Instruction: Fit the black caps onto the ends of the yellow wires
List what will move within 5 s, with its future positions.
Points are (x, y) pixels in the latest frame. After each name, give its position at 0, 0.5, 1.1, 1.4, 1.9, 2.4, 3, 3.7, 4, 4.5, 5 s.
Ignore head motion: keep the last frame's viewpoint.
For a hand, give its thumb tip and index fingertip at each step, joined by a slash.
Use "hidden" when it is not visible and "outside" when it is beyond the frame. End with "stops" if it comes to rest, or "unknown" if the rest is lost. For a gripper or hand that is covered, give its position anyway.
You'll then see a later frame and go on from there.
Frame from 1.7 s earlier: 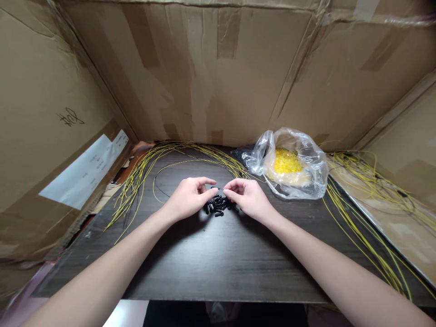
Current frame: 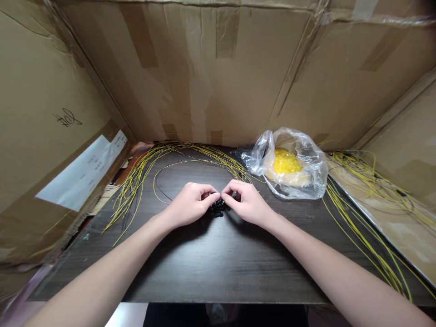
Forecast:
yellow wire: (184, 162) (179, 162) (213, 172) (225, 180) (253, 229) (254, 229) (243, 215) (240, 220) (218, 205) (220, 209) (226, 222)
black cap: (219, 194) (210, 187) (214, 191) (215, 194) (218, 198) (220, 199) (222, 182) (203, 171) (185, 159) (186, 159) (216, 181)
left hand: (220, 196)/(220, 203) (214, 188)/(210, 198) (197, 176)/(194, 185) (204, 179)/(202, 188) (219, 203)/(210, 212) (219, 203)/(218, 205) (223, 190)/(223, 187) (210, 174)/(210, 174) (189, 160)/(189, 160) (189, 162)/(190, 161) (222, 186)/(224, 186)
right hand: (224, 196)/(223, 202) (235, 189)/(236, 195) (276, 160)/(279, 166) (274, 159)/(280, 177) (221, 202)/(222, 204) (225, 203)/(225, 207) (228, 188)/(228, 191) (221, 198)/(223, 201) (221, 209)/(223, 212) (222, 207)/(220, 208) (220, 191)/(220, 196)

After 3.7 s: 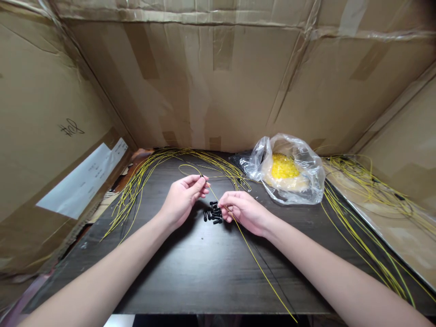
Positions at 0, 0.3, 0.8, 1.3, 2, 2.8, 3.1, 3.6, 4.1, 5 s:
yellow wire: (238, 227) (217, 211) (219, 216) (225, 229) (228, 234) (217, 235) (222, 235) (230, 254) (236, 266) (237, 260)
black cap: (202, 177) (184, 166) (185, 166) (215, 187) (199, 175) (211, 184) (215, 187) (207, 182) (204, 179) (210, 183)
left hand: (209, 180)/(209, 181) (188, 166)/(189, 167) (189, 169)/(190, 168) (221, 192)/(222, 192) (204, 179)/(205, 178) (215, 189)/(217, 189) (220, 192)/(221, 192) (211, 186)/(213, 185) (208, 184)/(209, 183) (214, 189)/(216, 189)
right hand: (220, 204)/(222, 207) (220, 216)/(222, 218) (220, 214)/(219, 214) (218, 197)/(218, 202) (219, 212)/(223, 212) (217, 197)/(220, 203) (218, 200)/(224, 205) (221, 230)/(225, 230) (224, 248)/(227, 246) (215, 206)/(220, 209)

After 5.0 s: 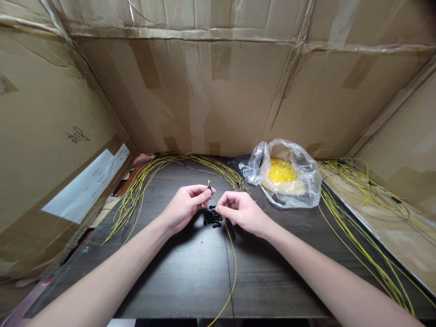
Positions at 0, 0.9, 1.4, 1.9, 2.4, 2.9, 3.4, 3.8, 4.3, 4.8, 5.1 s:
yellow wire: (236, 263) (239, 265) (240, 266) (243, 266) (248, 269) (256, 274) (258, 276) (256, 274) (254, 272) (253, 269) (253, 268)
black cap: (209, 187) (207, 184) (207, 185) (207, 185) (211, 190) (218, 199) (217, 201) (218, 200) stops
left hand: (213, 193)/(215, 193) (211, 190)/(213, 190) (211, 190)/(213, 189) (211, 190)/(213, 190) (216, 195)/(215, 198) (221, 205)/(221, 209) (221, 207)/(221, 212) (221, 206)/(221, 210) (221, 204)/(221, 207) stops
right hand: (215, 210)/(219, 212) (215, 218)/(220, 218) (215, 214)/(219, 215) (215, 216)/(218, 219) (224, 199)/(224, 201) (226, 202)/(220, 201) (224, 202)/(220, 208) (224, 203)/(219, 188) (278, 159)/(280, 150) (275, 183)/(270, 177) (276, 183)/(270, 178)

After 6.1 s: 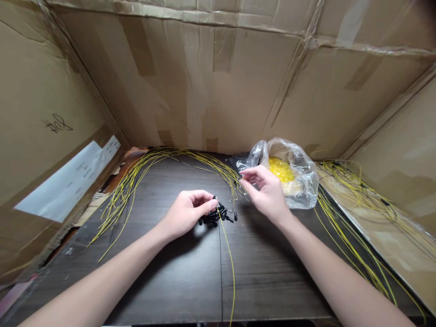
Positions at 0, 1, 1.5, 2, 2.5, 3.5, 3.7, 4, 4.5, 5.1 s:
yellow wire: (234, 272) (231, 275) (231, 285) (230, 288) (230, 288) (225, 289) (226, 288) (226, 288) (224, 286) (210, 283)
black cap: (215, 198) (217, 206) (214, 213) (214, 213) (214, 214) (211, 224) (213, 220) (215, 217) (216, 214) (215, 219)
small yellow plastic piece: (243, 177) (220, 203) (216, 214) (216, 214) (217, 216) (217, 217) (218, 217) (218, 218) (218, 214) (217, 220)
left hand: (219, 204)/(217, 208) (222, 211)/(217, 218) (220, 222)/(214, 224) (219, 222)/(214, 223) (218, 222)/(213, 224) (215, 232)/(208, 233) (216, 226)/(210, 229) (218, 225)/(214, 229) (220, 219)/(218, 224) (219, 219)/(213, 225)
right hand: (245, 181)/(241, 175) (224, 208)/(218, 201) (221, 216)/(213, 217) (220, 215)/(214, 217) (220, 215)/(215, 218) (225, 224)/(212, 237) (221, 219)/(214, 225) (219, 224)/(218, 217) (219, 219)/(223, 217) (219, 223)/(224, 227)

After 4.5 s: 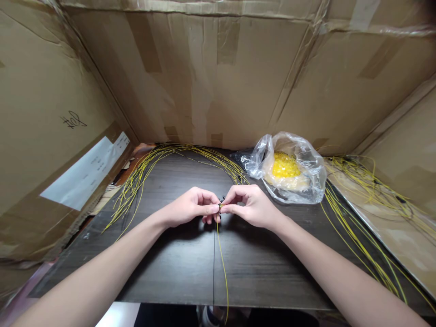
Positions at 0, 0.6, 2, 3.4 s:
yellow wire: (225, 272) (212, 269) (220, 258) (343, 216)
black cap: (219, 206) (218, 211) (221, 188) hidden
small yellow plastic piece: (221, 206) (220, 212) (225, 184) hidden
left hand: (222, 210)/(221, 215) (221, 210)/(216, 216) (219, 190)/(221, 183) (214, 184)/(218, 190)
right hand: (222, 211)/(226, 209) (222, 214)/(226, 219) (218, 196)/(221, 202) (303, 153)/(307, 156)

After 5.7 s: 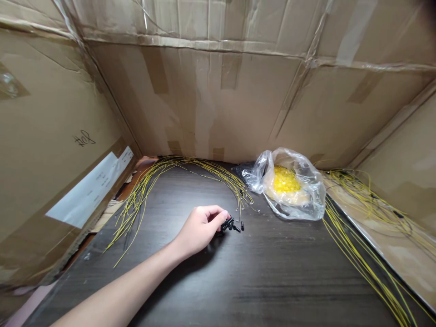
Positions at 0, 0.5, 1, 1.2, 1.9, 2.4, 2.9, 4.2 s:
left hand: (230, 214)/(231, 224) (230, 215)/(232, 224) (219, 202)/(221, 211) (212, 198)/(213, 206) (215, 205)/(215, 211) (215, 206)/(216, 213) (215, 206)/(215, 213) (216, 201)/(217, 195)

